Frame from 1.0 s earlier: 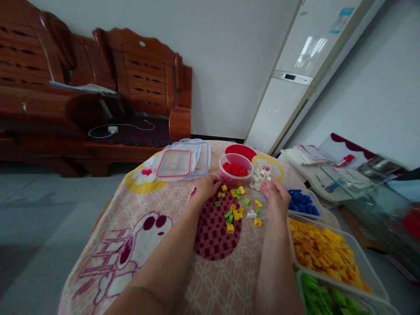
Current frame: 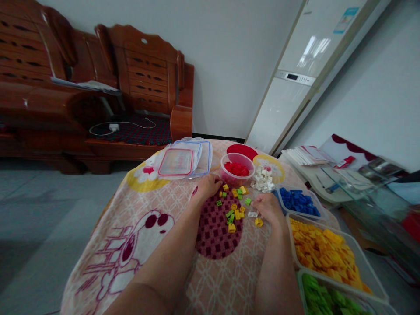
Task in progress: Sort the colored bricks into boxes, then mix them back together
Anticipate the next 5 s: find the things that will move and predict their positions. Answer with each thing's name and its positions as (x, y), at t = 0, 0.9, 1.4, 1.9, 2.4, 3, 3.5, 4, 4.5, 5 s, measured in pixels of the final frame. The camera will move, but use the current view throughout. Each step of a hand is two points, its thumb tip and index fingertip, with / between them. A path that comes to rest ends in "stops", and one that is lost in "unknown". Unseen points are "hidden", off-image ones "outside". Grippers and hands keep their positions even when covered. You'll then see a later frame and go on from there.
clear box of yellow bricks: (330, 255) (330, 255) (330, 255) (330, 255) (330, 255) (330, 255) (330, 255) (330, 255) (327, 254) (319, 259)
left hand: (221, 182)/(221, 185) (221, 182)/(222, 184) (221, 182)/(222, 184) (222, 184)/(224, 187) (237, 196)/(239, 197) (239, 193)/(244, 191) (243, 203)/(250, 195) (230, 201)/(230, 195) (228, 209)/(233, 201) (223, 209)/(230, 202)
right hand: (253, 204)/(255, 207) (257, 193)/(257, 193) unknown

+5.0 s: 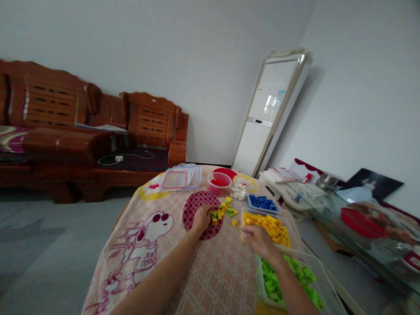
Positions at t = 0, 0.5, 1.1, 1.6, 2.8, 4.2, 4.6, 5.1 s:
left hand: (209, 212)/(214, 207) (207, 215)/(213, 209) (216, 215)/(219, 213) (216, 211)/(219, 209) (220, 224)/(221, 219) (223, 220)/(228, 217) (225, 220)/(227, 221) (231, 226)/(232, 226)
right hand: (246, 233)/(239, 230) (254, 228)/(249, 229) (262, 224)/(258, 225) (257, 227)/(253, 229) stops

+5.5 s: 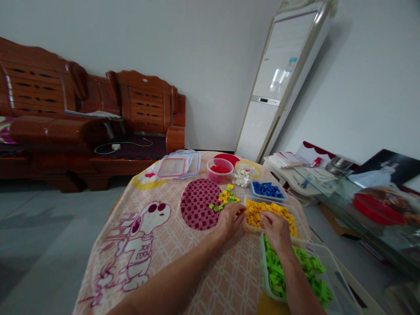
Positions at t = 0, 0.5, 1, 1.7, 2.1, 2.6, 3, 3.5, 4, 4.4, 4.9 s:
left hand: (244, 215)/(246, 212) (247, 219)/(254, 216) (221, 193)/(226, 190) (232, 195)/(235, 195) (230, 204)/(234, 200) (234, 204)/(238, 200) (233, 198)/(235, 195) (253, 211)/(259, 205) (236, 203)/(239, 201) (239, 203)/(239, 206) (250, 211)/(253, 204)
right hand: (262, 215)/(258, 216) (262, 216)/(258, 216) (262, 215)/(258, 217) (261, 216)/(256, 217) (262, 215)/(257, 216) (265, 214)/(261, 213) (264, 214)/(260, 214) (272, 212)/(269, 210) (270, 213)/(266, 211) stops

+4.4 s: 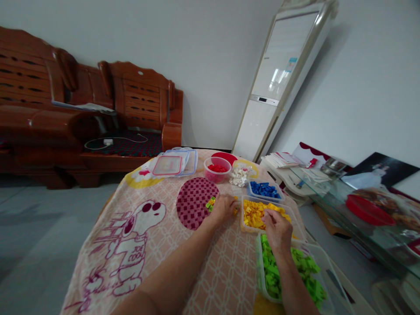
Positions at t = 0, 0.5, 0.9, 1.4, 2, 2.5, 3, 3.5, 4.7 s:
small yellow brick: (236, 211) (236, 211) (236, 211) (235, 211) (246, 203) hidden hidden hidden hidden
left hand: (236, 203)/(236, 206) (247, 211)/(250, 204) (229, 201)/(234, 196) (232, 213)/(237, 211) (243, 207)/(248, 198) (239, 210)/(246, 210) (242, 211)/(246, 212) (244, 211)/(253, 208) (226, 208)/(229, 207)
right hand: (266, 213)/(263, 211) (266, 213)/(263, 211) (266, 214)/(262, 212) (266, 214)/(262, 212) (265, 213)/(261, 211) (253, 219)/(249, 224) (270, 221)/(267, 218) (265, 217)/(263, 212) (260, 220)/(256, 224)

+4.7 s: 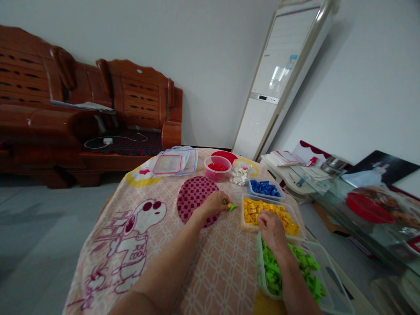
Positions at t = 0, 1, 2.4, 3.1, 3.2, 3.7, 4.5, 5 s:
left hand: (227, 207)/(229, 206) (223, 197)/(229, 193) (247, 209)/(251, 204) (211, 202)/(212, 197) (212, 203)/(213, 197) (229, 199)/(232, 197) (216, 197)/(219, 197) (219, 203)/(221, 200)
right hand: (261, 219)/(256, 222) (264, 216)/(258, 214) (265, 215)/(261, 214) (264, 215)/(260, 214) (264, 215)/(260, 214) (265, 215)/(260, 214) (260, 219)/(261, 228) (260, 216)/(262, 228)

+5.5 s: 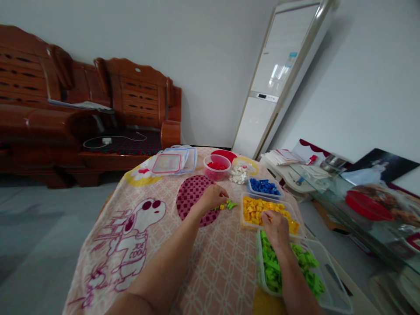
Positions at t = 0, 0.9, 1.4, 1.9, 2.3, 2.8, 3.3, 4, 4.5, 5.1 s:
clear box of green bricks: (297, 267) (297, 267) (297, 267) (297, 267) (297, 267) (297, 267) (291, 269) (257, 258) stops
small green brick: (232, 205) (232, 205) (232, 205) (232, 205) (232, 205) (232, 205) hidden hidden (231, 202) (256, 229)
left hand: (225, 199)/(228, 199) (245, 205)/(249, 200) (218, 198)/(222, 199) (219, 206)/(223, 206) (242, 205)/(246, 202) (226, 194)/(230, 190) (235, 210)/(240, 209) (232, 210)/(237, 209) (229, 205)/(233, 204) (253, 232)/(256, 230)
right hand: (263, 212)/(262, 221) (267, 212)/(263, 215) (264, 212)/(261, 215) (264, 213)/(261, 214) (265, 212)/(261, 214) (265, 217)/(263, 220) (248, 239)/(244, 230) (283, 218)/(279, 214) (283, 224)/(278, 223) (282, 224)/(276, 222)

